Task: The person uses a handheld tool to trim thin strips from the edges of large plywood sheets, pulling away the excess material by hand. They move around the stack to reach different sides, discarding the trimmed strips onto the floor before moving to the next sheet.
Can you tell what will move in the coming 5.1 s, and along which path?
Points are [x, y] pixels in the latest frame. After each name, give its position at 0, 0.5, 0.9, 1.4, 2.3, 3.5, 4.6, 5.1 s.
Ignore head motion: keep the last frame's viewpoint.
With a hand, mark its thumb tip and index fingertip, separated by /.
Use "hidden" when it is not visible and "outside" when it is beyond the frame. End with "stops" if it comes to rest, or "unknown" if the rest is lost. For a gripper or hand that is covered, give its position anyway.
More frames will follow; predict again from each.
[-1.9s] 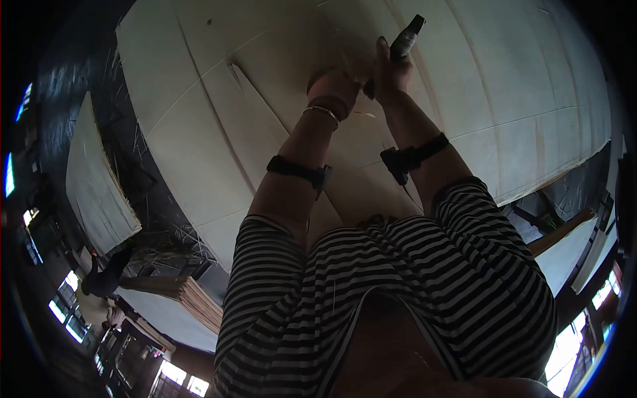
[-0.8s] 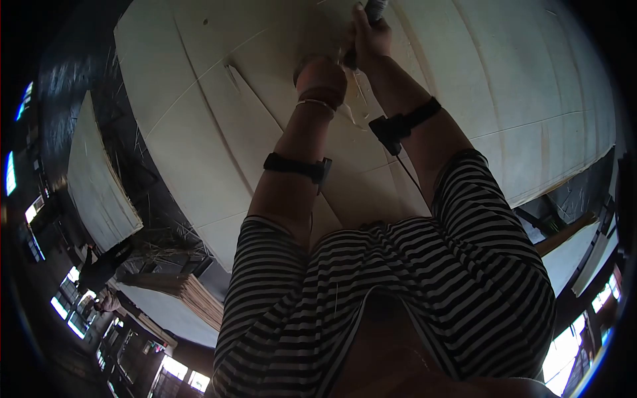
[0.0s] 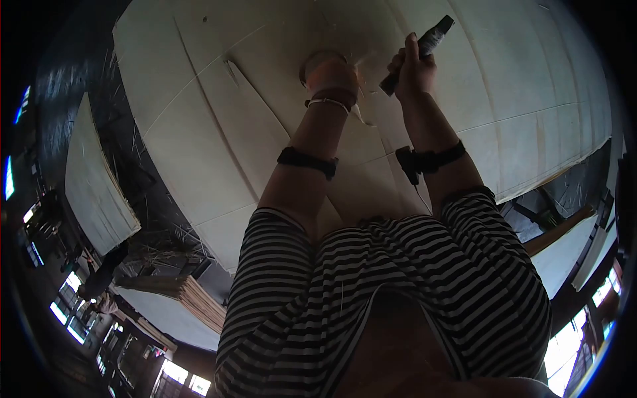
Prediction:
dark handheld trimming knife: [417, 55] [477, 209] [466, 258] [471, 195] [469, 165] [279, 223] [144, 131] [148, 60]
thin tape roll: [320, 67] [324, 62] [338, 109] [320, 78] hidden hidden hidden hidden
long wide veneer strip: [266, 112] [266, 112] [266, 112] [266, 112] [266, 112] [289, 170] [150, 92] [162, 36]
bunch of thin veneer trimmings: [360, 115] [358, 97] [369, 133] [362, 60] [386, 213] hidden hidden hidden
left hand: [352, 70]/[341, 72] [352, 61]/[344, 60] [359, 127]/[343, 116] [372, 83]/[342, 80] [376, 231]/[369, 222] [208, 282]/[207, 279] [111, 199]/[112, 199] [80, 89]/[79, 91]
right hand: [410, 36]/[411, 48] [473, 195]/[472, 205] [466, 244]/[465, 249] [461, 186]/[465, 194] [456, 158]/[460, 163] [264, 222]/[278, 219] [139, 126]/[144, 130] [142, 60]/[150, 66]

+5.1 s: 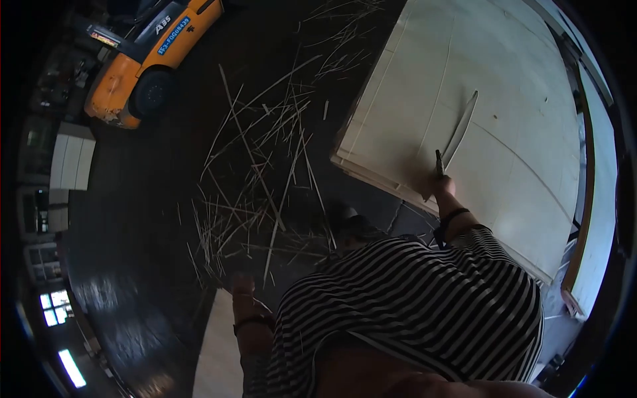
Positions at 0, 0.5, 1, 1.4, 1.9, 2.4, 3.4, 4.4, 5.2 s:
dark handheld trimming knife: [440, 173] [404, 124] [378, 37] [414, 18] [470, 35] [514, 72] [513, 81] [489, 70] [506, 58]
thin tape roll: hidden hidden [338, 32] [393, 12] [461, 12] [474, 22] [457, 15] [450, 12] [452, 13]
long wide veneer strip: [454, 142] [419, 91] [393, 19] [427, 5] [484, 19] [474, 29] stops
bunch of thin veneer trimmings: hidden [225, 161] [307, 38] [379, 19] [445, 12] hidden hidden hidden hidden
left hand: [250, 275]/[253, 276] [236, 141]/[233, 147] [340, 37]/[339, 43] [396, 18]/[395, 19] [464, 16]/[462, 17] [478, 27]/[481, 27] [460, 22]/[463, 22] [454, 19]/[458, 18] [456, 21]/[458, 20]
right hand: [431, 176]/[438, 182] [394, 117]/[396, 123] [366, 33]/[369, 37] [407, 14]/[407, 18] [473, 32]/[469, 36] [511, 66]/[515, 74] [513, 78]/[515, 85] [490, 68]/[491, 75] [507, 58]/[507, 59]

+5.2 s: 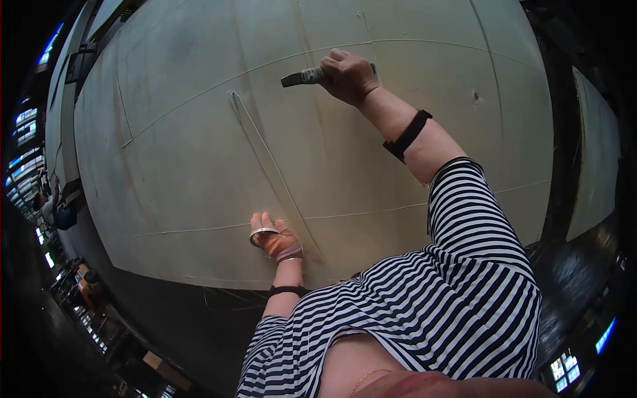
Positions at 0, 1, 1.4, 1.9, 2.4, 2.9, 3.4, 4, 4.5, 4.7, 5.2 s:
dark handheld trimming knife: [326, 75] [384, 57] [400, 38] [408, 201] [321, 229] [234, 235] [169, 221] [152, 190] [137, 160] [135, 156] [144, 182]
thin tape roll: [265, 237] [264, 236] [263, 237] [262, 231] [216, 293] [187, 286] [118, 243] [118, 167] [122, 134] [119, 140] [106, 175]
long wide veneer strip: [272, 171] [272, 171] [272, 171] [272, 171] [272, 171] [221, 183] [169, 168] [171, 154] stops
bunch of thin veneer trimmings: hidden hidden hidden hidden [241, 296] [212, 303] [171, 255] [133, 196] [138, 166] [135, 171] [117, 173]
left hand: [278, 219]/[266, 214] [278, 219]/[265, 214] [276, 221]/[263, 215] [275, 215]/[262, 210] [227, 289]/[215, 282] [198, 286]/[189, 277] [122, 236]/[119, 232] [122, 168]/[122, 158] [127, 131]/[130, 128] [123, 135]/[128, 135] [107, 165]/[111, 167]
right hand: [320, 73]/[328, 71] [385, 61]/[390, 53] [381, 40]/[381, 38] [400, 212]/[405, 203] [316, 237]/[323, 228] [224, 233]/[230, 235] [158, 214]/[170, 217] [144, 186]/[155, 184] [132, 160]/[140, 156] [131, 159]/[140, 154] [142, 187]/[149, 183]

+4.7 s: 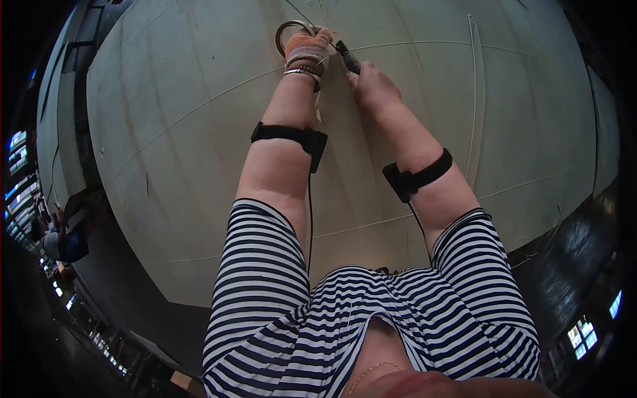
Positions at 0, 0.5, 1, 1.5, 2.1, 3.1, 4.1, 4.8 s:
dark handheld trimming knife: [357, 73] [368, 122] [364, 74] [339, 25] [346, 57] [349, 145] [368, 80] [395, 219]
thin tape roll: [294, 38] [246, 90] [187, 289] [235, 217] [235, 214] [233, 212] [232, 215] [288, 182]
bunch of thin veneer trimmings: [318, 102] [291, 91] [189, 279] [229, 279] [231, 281] [231, 283] stops
left hand: [326, 30]/[327, 37] [267, 68]/[274, 75] [193, 276]/[186, 277] [247, 204]/[241, 192] [246, 199]/[240, 188] [238, 197]/[236, 184] [245, 200]/[238, 188] [318, 184]/[314, 166]
right hand: [350, 74]/[365, 74] [364, 130]/[378, 126] [354, 75]/[372, 70] [334, 29]/[350, 23] [344, 56]/[354, 50] [344, 149]/[349, 137] [365, 81]/[368, 78] [394, 217]/[386, 216]

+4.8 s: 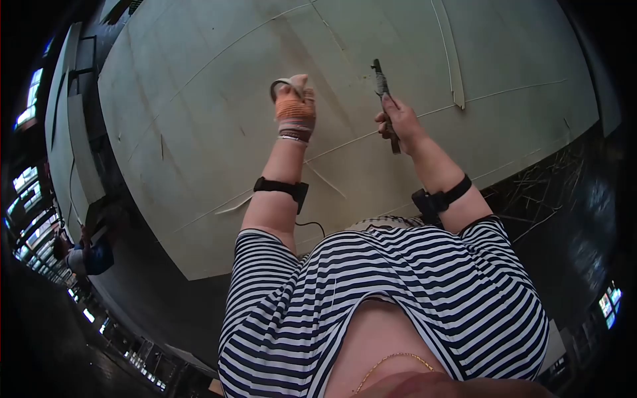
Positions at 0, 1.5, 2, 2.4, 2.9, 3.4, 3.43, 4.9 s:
dark handheld trimming knife: [386, 104] [380, 131] [388, 50] [333, 46] [361, 26] [377, 53] [381, 54] [377, 131]
thin tape roll: [285, 92] [351, 119] [292, 118] [293, 116] [293, 117] [298, 87] [306, 81] [348, 124]
bunch of thin veneer trimmings: [245, 202] [280, 156] [248, 152] [246, 149] [245, 149] [255, 133] [261, 132] [279, 171]
short veneer sliver: hidden hidden hidden hidden [343, 57] [342, 63] [344, 61] [360, 229]
left hand: [310, 88]/[304, 74] [375, 129]/[367, 108] [315, 116]/[308, 100] [316, 115]/[308, 98] [315, 115]/[308, 99] [324, 83]/[310, 71] [330, 76]/[317, 66] [374, 125]/[359, 130]
right hand: [383, 99]/[378, 106] [380, 142]/[384, 128] [374, 45]/[382, 44] [322, 47]/[334, 52] [342, 20]/[351, 28] [360, 42]/[370, 51] [361, 43]/[370, 53] [376, 137]/[380, 124]

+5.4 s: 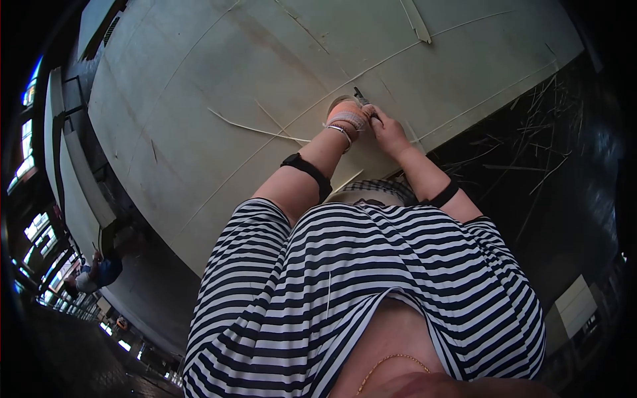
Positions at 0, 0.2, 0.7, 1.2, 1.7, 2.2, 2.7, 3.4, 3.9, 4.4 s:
dark handheld trimming knife: [369, 111] [374, 119] [405, 94] [371, 44] [352, 45] [387, 67] [392, 150] [396, 143] [408, 147] [438, 34]
thin tape roll: [343, 107] [347, 114] [302, 117] [293, 119] [294, 120] [337, 91] [338, 96] [332, 101] [325, 94] hidden
bunch of thin veneer trimmings: [275, 133] [279, 134] [257, 128] [253, 128] [254, 128] [286, 124] [301, 129] [297, 128] [294, 117] [291, 277]
left hand: [364, 104]/[354, 117] [370, 112]/[361, 125] [331, 110]/[316, 120] [318, 110]/[306, 118] [318, 108]/[307, 119] [360, 80]/[360, 86] [368, 85]/[370, 88] [360, 86]/[361, 86] [363, 93]/[357, 94] [323, 277]/[319, 273]
right hand: [371, 117]/[372, 105] [376, 126]/[377, 113] [392, 91]/[399, 92] [351, 40]/[363, 42] [332, 44]/[344, 49] [369, 55]/[378, 66] [388, 152]/[392, 136] [394, 148]/[394, 135] [403, 153]/[407, 146] [433, 43]/[442, 38]

